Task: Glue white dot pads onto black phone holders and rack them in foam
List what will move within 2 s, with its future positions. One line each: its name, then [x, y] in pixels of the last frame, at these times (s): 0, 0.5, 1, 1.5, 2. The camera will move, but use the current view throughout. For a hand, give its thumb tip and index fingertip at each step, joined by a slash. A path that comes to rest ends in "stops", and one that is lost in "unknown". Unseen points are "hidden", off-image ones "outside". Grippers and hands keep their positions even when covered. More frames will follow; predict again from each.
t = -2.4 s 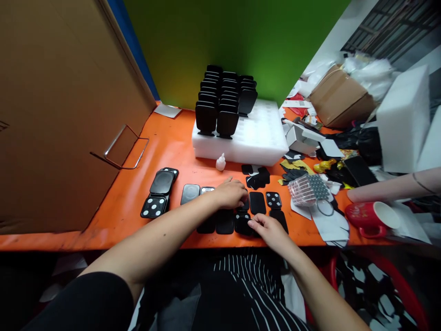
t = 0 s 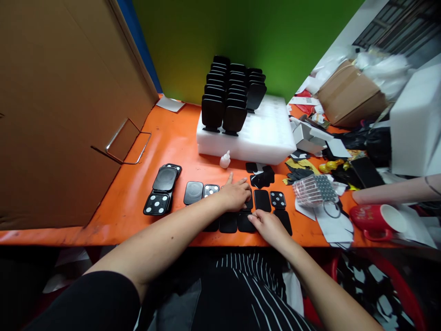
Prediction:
right hand: [251, 216]/[255, 224] [251, 216]/[256, 224] [251, 215]/[254, 223] [249, 215]/[256, 218] [245, 244]/[240, 227]

